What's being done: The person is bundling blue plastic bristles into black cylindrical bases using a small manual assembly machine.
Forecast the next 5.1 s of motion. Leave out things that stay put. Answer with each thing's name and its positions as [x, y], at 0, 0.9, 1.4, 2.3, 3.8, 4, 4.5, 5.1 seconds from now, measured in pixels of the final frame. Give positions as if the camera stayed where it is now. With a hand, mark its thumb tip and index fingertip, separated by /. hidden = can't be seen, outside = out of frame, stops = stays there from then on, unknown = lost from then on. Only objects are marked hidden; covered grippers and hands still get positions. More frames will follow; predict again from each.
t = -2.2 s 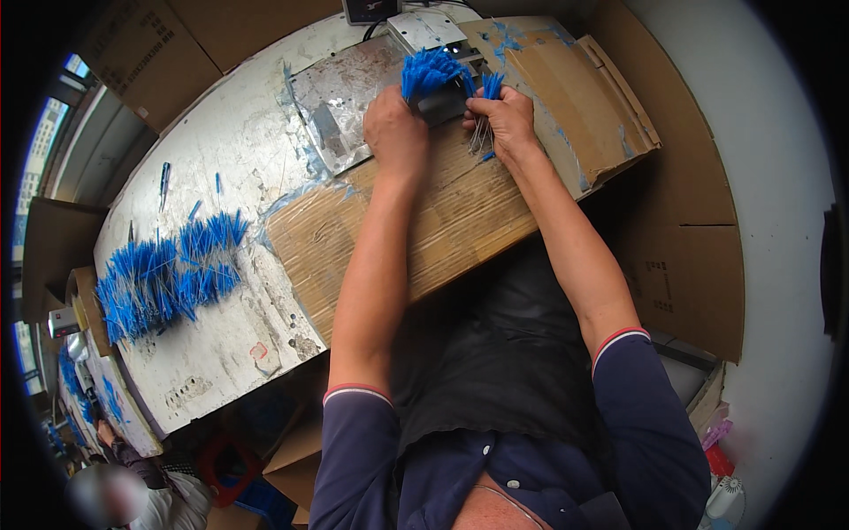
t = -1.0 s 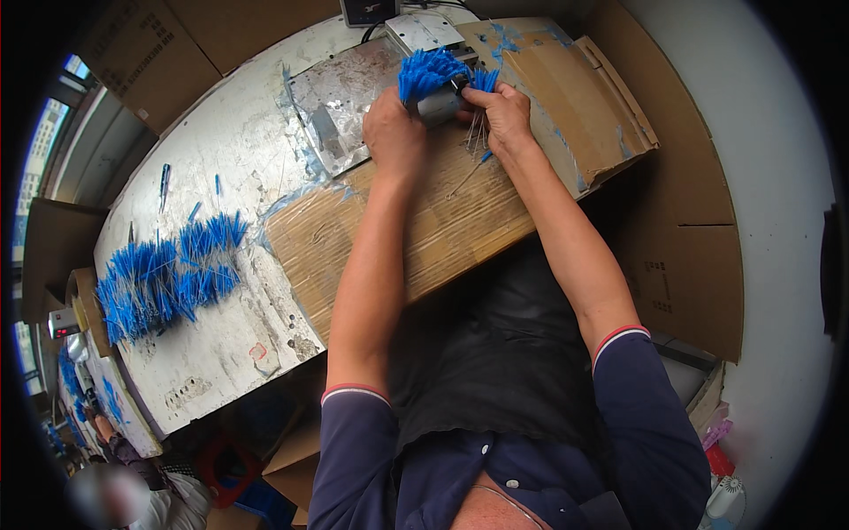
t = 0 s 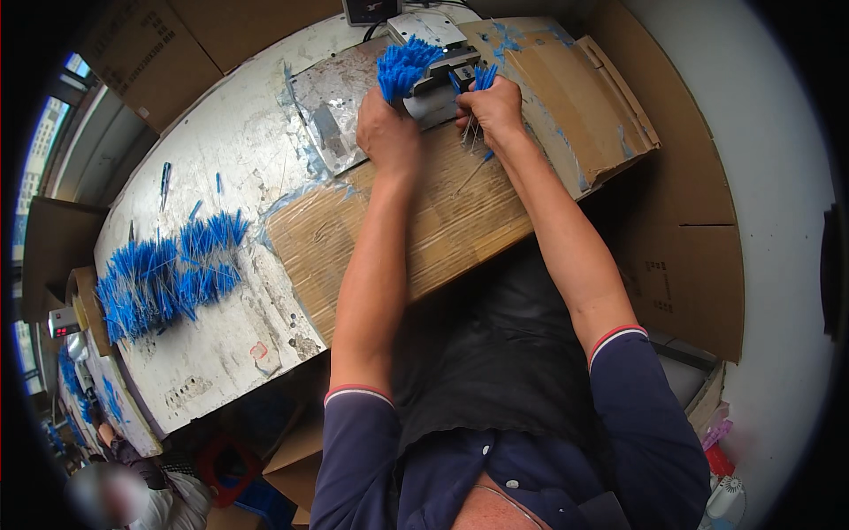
large bundle of blue-tipped bristles: [403, 70] [428, 73] [427, 74] [397, 68] [424, 76] [416, 75] [394, 91] [410, 103]
left hand: [393, 100]/[394, 93] [410, 99]/[411, 94] [410, 101]/[411, 95] [401, 86]/[392, 76] [414, 99]/[412, 93] [411, 98]/[408, 86] [406, 120]/[408, 119] [421, 130]/[420, 125]
right hand: [457, 96]/[470, 89] [458, 96]/[459, 100] [466, 98]/[466, 98] [461, 92]/[470, 90] [469, 90]/[471, 91] stops

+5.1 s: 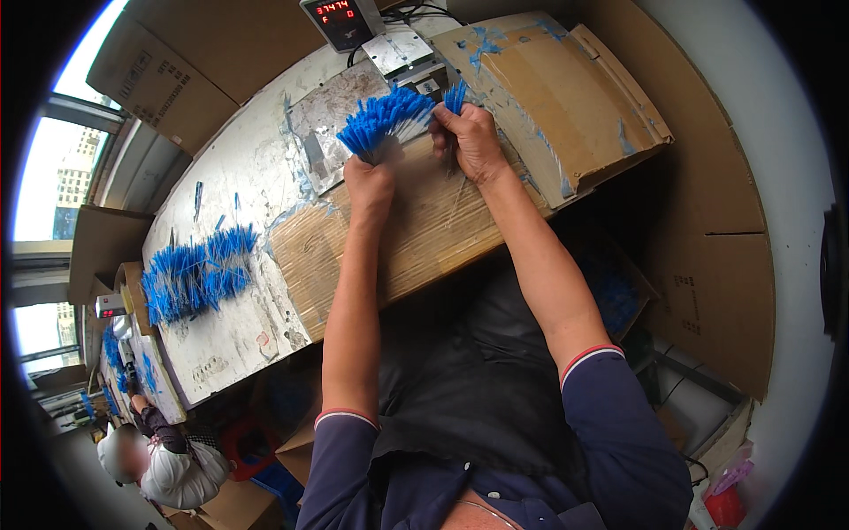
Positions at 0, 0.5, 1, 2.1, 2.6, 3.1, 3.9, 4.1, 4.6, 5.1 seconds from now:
large bundle of blue-tipped bristles: [383, 123] [384, 124] [388, 124] [350, 125] [348, 99] [348, 98] [389, 91] [391, 90] [363, 92] [365, 93]
left hand: [395, 148]/[396, 143] [396, 150]/[396, 146] [398, 145]/[398, 149] [376, 140]/[381, 142] [363, 111]/[370, 115] [364, 110]/[370, 112] [384, 113]/[383, 107] [385, 114]/[385, 110] [372, 115]/[366, 108] [370, 110]/[359, 101]

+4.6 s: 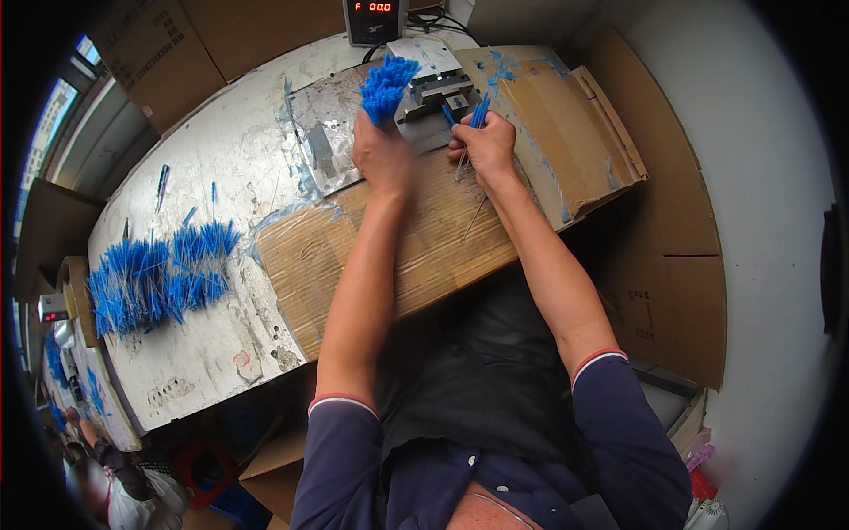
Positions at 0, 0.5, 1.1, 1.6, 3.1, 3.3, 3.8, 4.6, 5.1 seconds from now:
large bundle of blue-tipped bristles: [386, 91] [390, 93] [422, 98] [407, 94] [412, 94] [417, 95] [426, 100] [396, 92] [373, 93]
small bunch of blue-tipped bristles: [474, 125] [475, 118] [475, 134] [479, 133] [468, 124] [468, 124] [466, 129] [443, 134] [455, 113]
left hand: [391, 117]/[386, 109] [392, 112]/[382, 100] [408, 121]/[405, 116] [402, 120]/[399, 112] [403, 117]/[400, 113] [405, 119]/[402, 116] [403, 127]/[404, 123] [412, 114]/[405, 109] [386, 114]/[386, 113]
right hand: [454, 126]/[462, 123] [453, 116]/[456, 115] [453, 130]/[464, 134] [454, 137]/[467, 142] [461, 128]/[457, 125] [460, 130]/[462, 131] [462, 135]/[465, 134] [433, 144]/[438, 142] [456, 122]/[463, 122]

